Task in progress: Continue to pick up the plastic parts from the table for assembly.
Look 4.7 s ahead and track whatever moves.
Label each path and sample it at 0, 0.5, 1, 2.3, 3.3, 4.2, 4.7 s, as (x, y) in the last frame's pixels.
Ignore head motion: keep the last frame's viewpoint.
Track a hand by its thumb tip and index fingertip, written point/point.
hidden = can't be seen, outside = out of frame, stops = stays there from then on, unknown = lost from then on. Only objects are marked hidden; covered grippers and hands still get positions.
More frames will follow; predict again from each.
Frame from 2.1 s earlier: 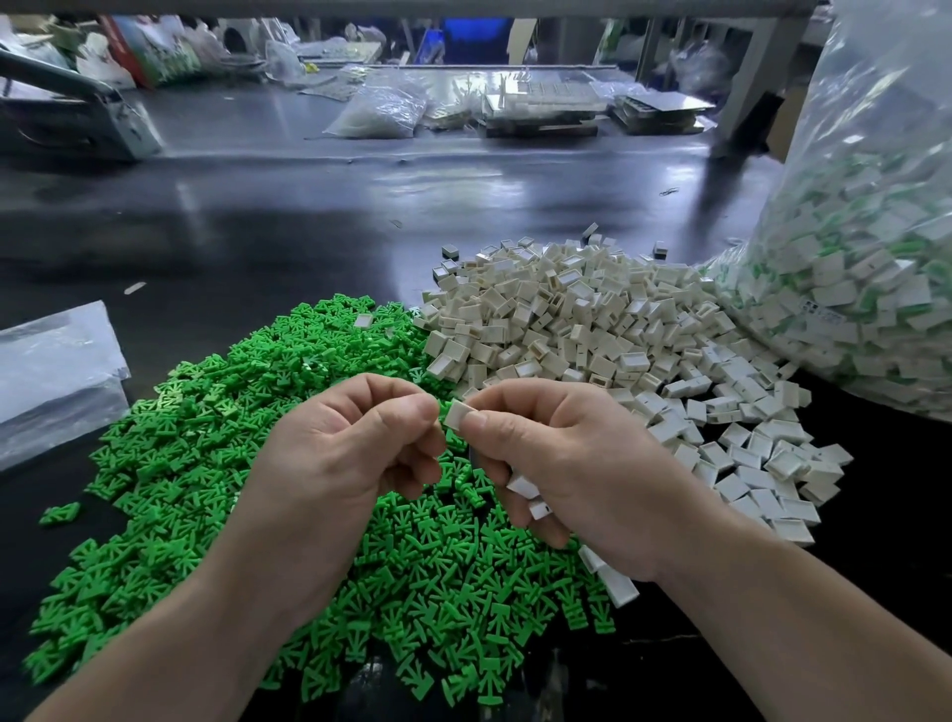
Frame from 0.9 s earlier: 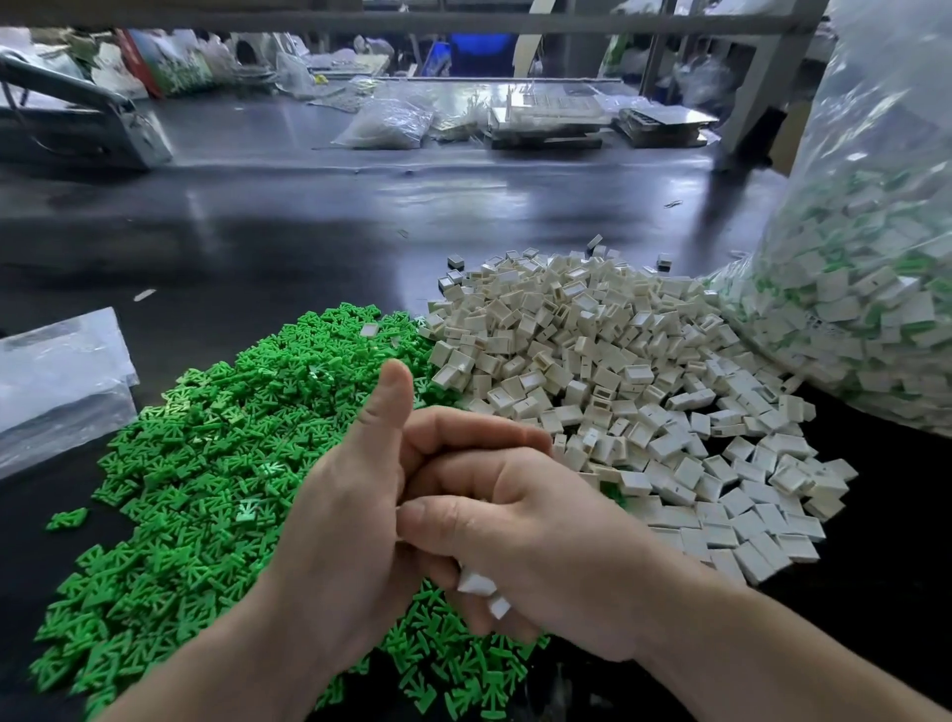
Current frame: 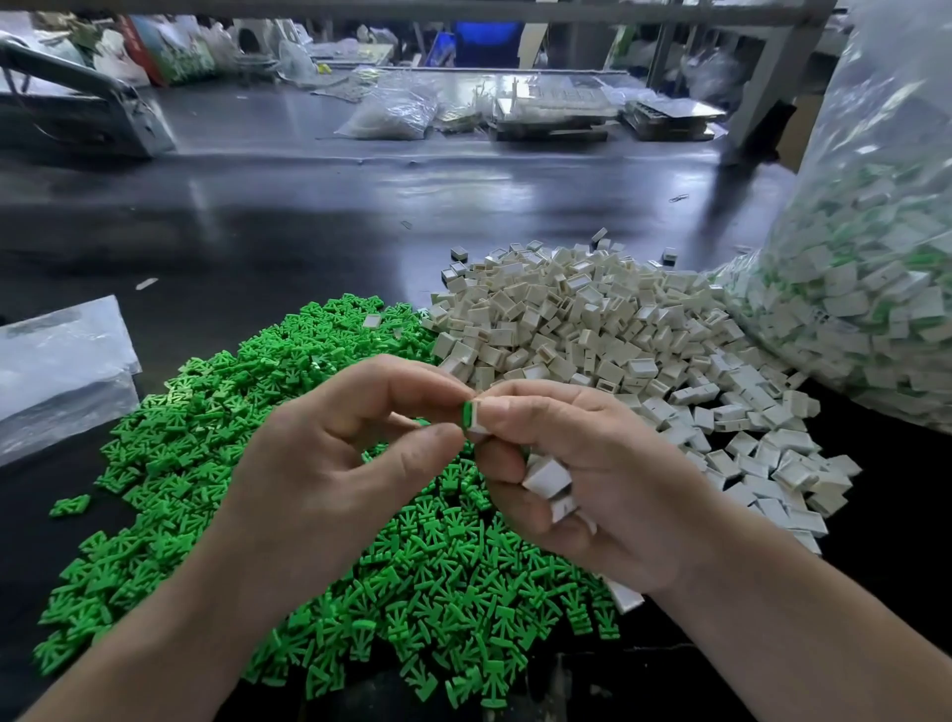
small white plastic housing: (479, 417) (501, 418) hidden hidden hidden hidden hidden
small green plastic clip: (467, 415) (483, 416) (558, 371) hidden hidden hidden hidden
handful of white and green assembled parts: (552, 487) (555, 476) (609, 420) (554, 496) (560, 488) (543, 514) (523, 521)
small white plastic housing: hidden hidden hidden (465, 433) (483, 427) (464, 455) (446, 458)
small green plastic clip: hidden hidden hidden hidden hidden (451, 455) (428, 456)
left hand: (457, 432)/(471, 400) (483, 425)/(473, 398) (507, 492)/(520, 449) (499, 452)/(484, 391) (441, 415)/(443, 422) (463, 462)/(454, 469) (398, 345)/(470, 404)
right hand: (477, 416)/(483, 437) (481, 402)/(477, 426) (554, 356)/(560, 365) (464, 437)/(471, 452) (482, 431)/(491, 445) (463, 447)/(468, 470) (438, 452)/(448, 478)

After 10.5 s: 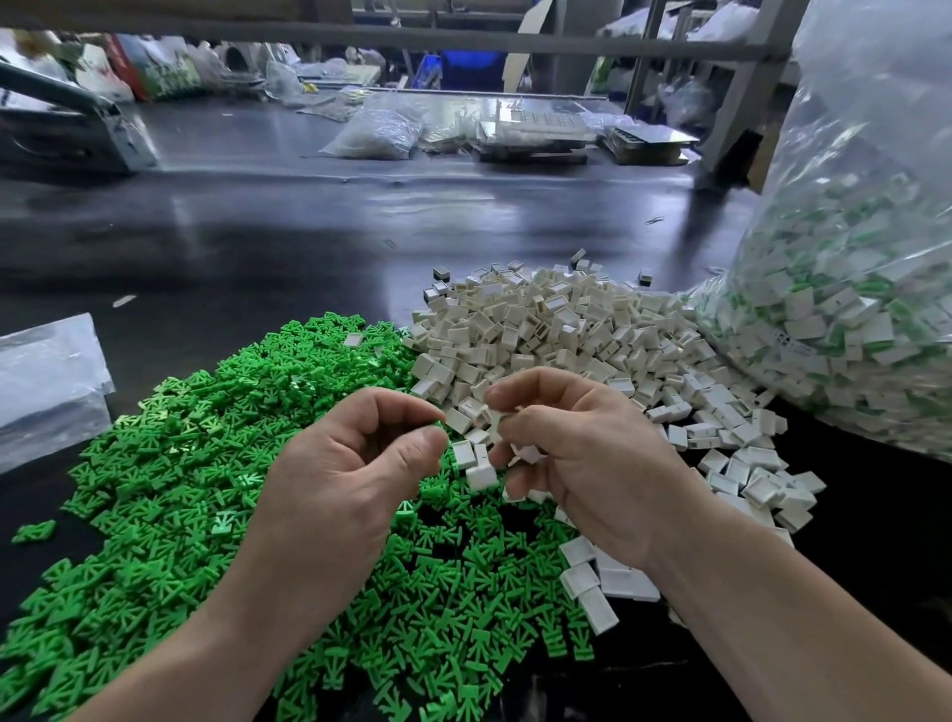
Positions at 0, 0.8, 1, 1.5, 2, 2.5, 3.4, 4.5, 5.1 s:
small white plastic housing: (503, 420) (482, 430) (474, 429) (470, 432) (461, 446) (464, 462) (458, 445) hidden (495, 422)
small green plastic clip: hidden (425, 422) (448, 426) (452, 431) (453, 447) (452, 462) (449, 444) hidden (483, 404)
left hand: (443, 441)/(447, 422) (434, 435)/(437, 410) (436, 440)/(456, 410) (439, 451)/(453, 436) (447, 456)/(456, 444) (457, 460)/(490, 440) (456, 447)/(486, 415) (436, 437)/(467, 427) (502, 498)/(478, 427)
right hand: (493, 436)/(483, 413) (459, 442)/(450, 427) (458, 443)/(432, 429) (457, 451)/(434, 429) (461, 441)/(453, 451) (467, 457)/(440, 473) (458, 432)/(441, 479) (435, 434)/(424, 495) (484, 399)/(461, 429)

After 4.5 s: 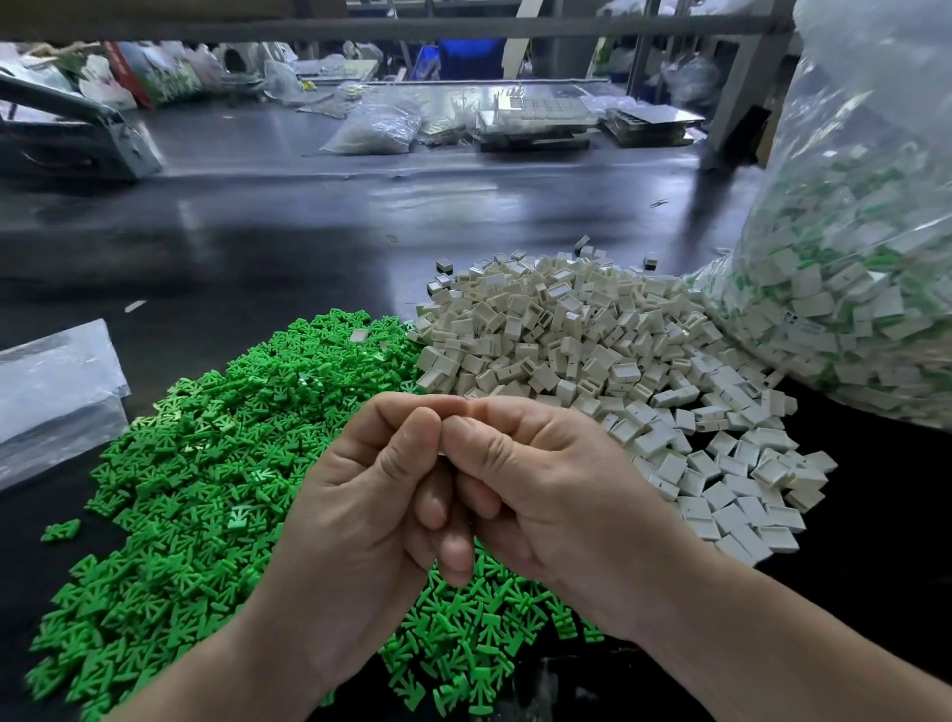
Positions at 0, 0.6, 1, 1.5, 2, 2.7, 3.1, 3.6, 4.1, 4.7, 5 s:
small white plastic housing: hidden (499, 411) (515, 426) (555, 447) (546, 451) (531, 474) (531, 474) hidden hidden hidden hidden
small green plastic clip: hidden (486, 393) (497, 413) (522, 440) (545, 464) (531, 485) hidden hidden hidden hidden hidden
small white plastic housing: hidden hidden hidden hidden hidden (480, 427) (470, 443) (458, 425) (463, 450) (460, 447) (451, 438)
small green plastic clip: hidden hidden hidden hidden hidden (431, 431) (436, 428) (441, 422) (451, 452) (453, 446) (445, 439)
left hand: (437, 426)/(468, 416) (507, 484)/(481, 416) (492, 447)/(477, 423) (476, 487)/(451, 455) (472, 589)/(474, 539) (427, 445)/(448, 423) (437, 418)/(429, 426) (438, 422)/(439, 432) (443, 448)/(451, 472) (448, 439)/(456, 459) (449, 424)/(450, 450)
right hand: (439, 424)/(429, 483) (487, 388)/(465, 418) (487, 408)/(474, 415) (491, 396)/(496, 398) (496, 394)/(500, 403) (465, 443)/(464, 418) (468, 432)/(467, 448) (456, 419)/(465, 453) (462, 450)/(473, 476) (461, 437)/(472, 479) (455, 427)/(459, 467)

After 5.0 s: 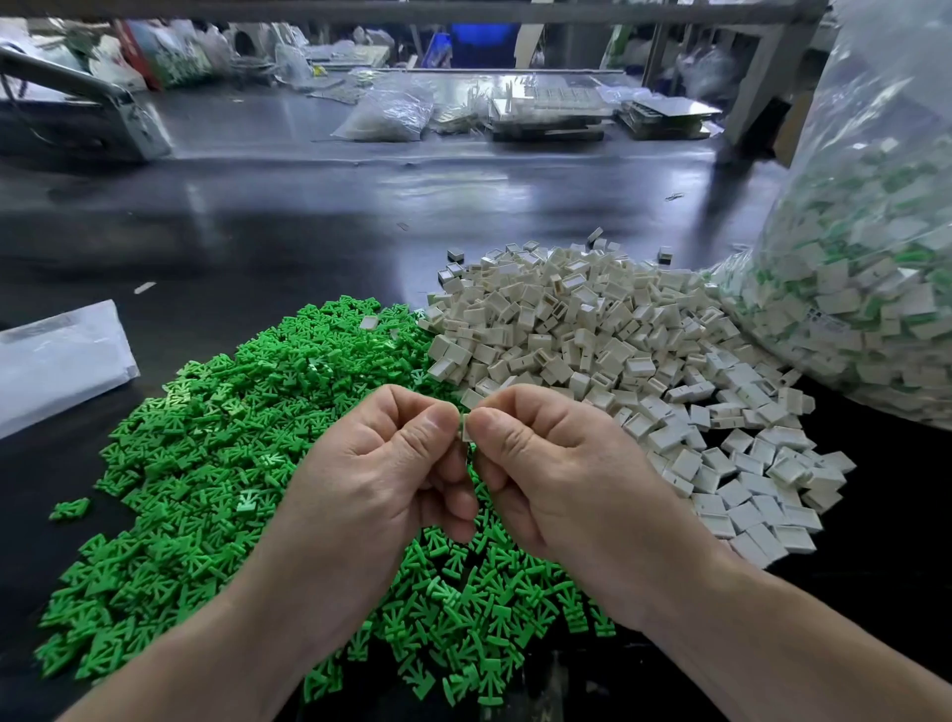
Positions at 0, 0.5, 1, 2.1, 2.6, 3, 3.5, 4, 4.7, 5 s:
small white plastic housing: hidden hidden hidden hidden hidden (501, 434) (506, 423) (502, 422) (497, 421) (482, 429)
small green plastic clip: hidden hidden hidden hidden hidden hidden hidden hidden (438, 403) (467, 429)
left hand: (464, 413)/(465, 439) (458, 414)/(467, 442) (383, 369)/(491, 466) (470, 425)/(476, 414) (498, 483)/(498, 426) (502, 476)/(479, 475) (438, 409)/(420, 354) (411, 452)/(417, 423) (450, 423)/(451, 399) (460, 424)/(460, 423)
right hand: (469, 416)/(474, 457) (467, 406)/(470, 455) (383, 507)/(378, 546) unknown

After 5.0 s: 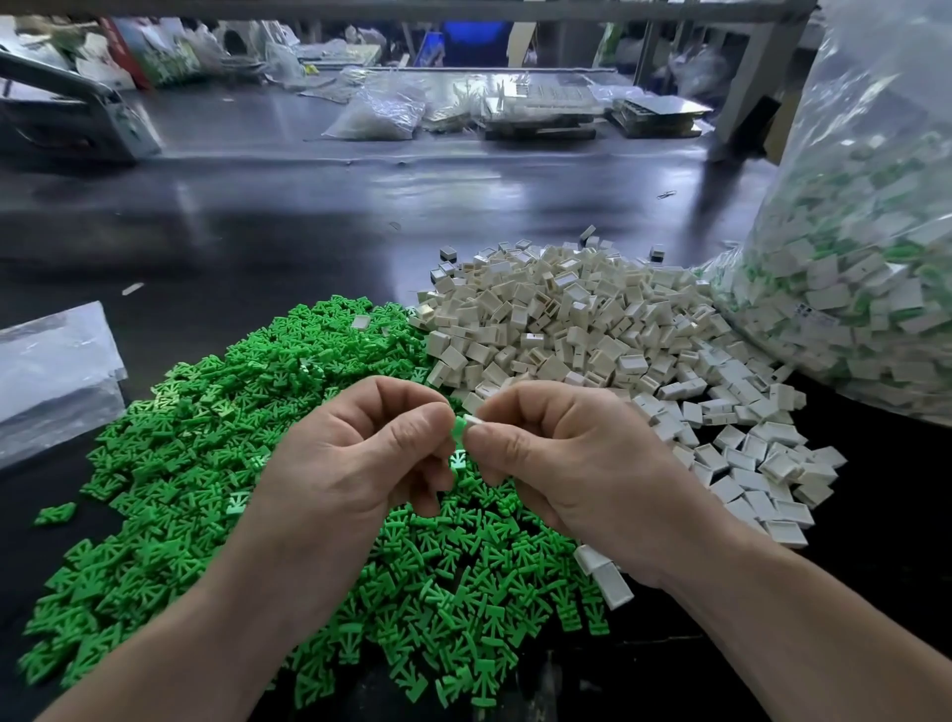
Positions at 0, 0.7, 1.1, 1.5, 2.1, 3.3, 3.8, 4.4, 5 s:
small white plastic housing: (473, 427) (476, 421) (469, 426) (470, 442) hidden (577, 383) hidden hidden hidden
small green plastic clip: (458, 427) (459, 419) (457, 426) (461, 440) hidden (558, 389) hidden hidden hidden
left hand: (450, 422)/(451, 422) (437, 412)/(450, 423) (450, 420)/(453, 438) (461, 432)/(461, 452) (378, 351)/(508, 446) (486, 448)/(488, 390) (461, 459)/(458, 457) (454, 448)/(480, 422) (478, 434)/(489, 431)
right hand: (468, 429)/(471, 444) (480, 417)/(474, 441) (476, 423)/(470, 448) (469, 431)/(475, 466) (387, 519)/(374, 548) (561, 348)/(559, 354) (496, 442)/(510, 403) (495, 455)/(502, 452) (509, 417)/(503, 435)

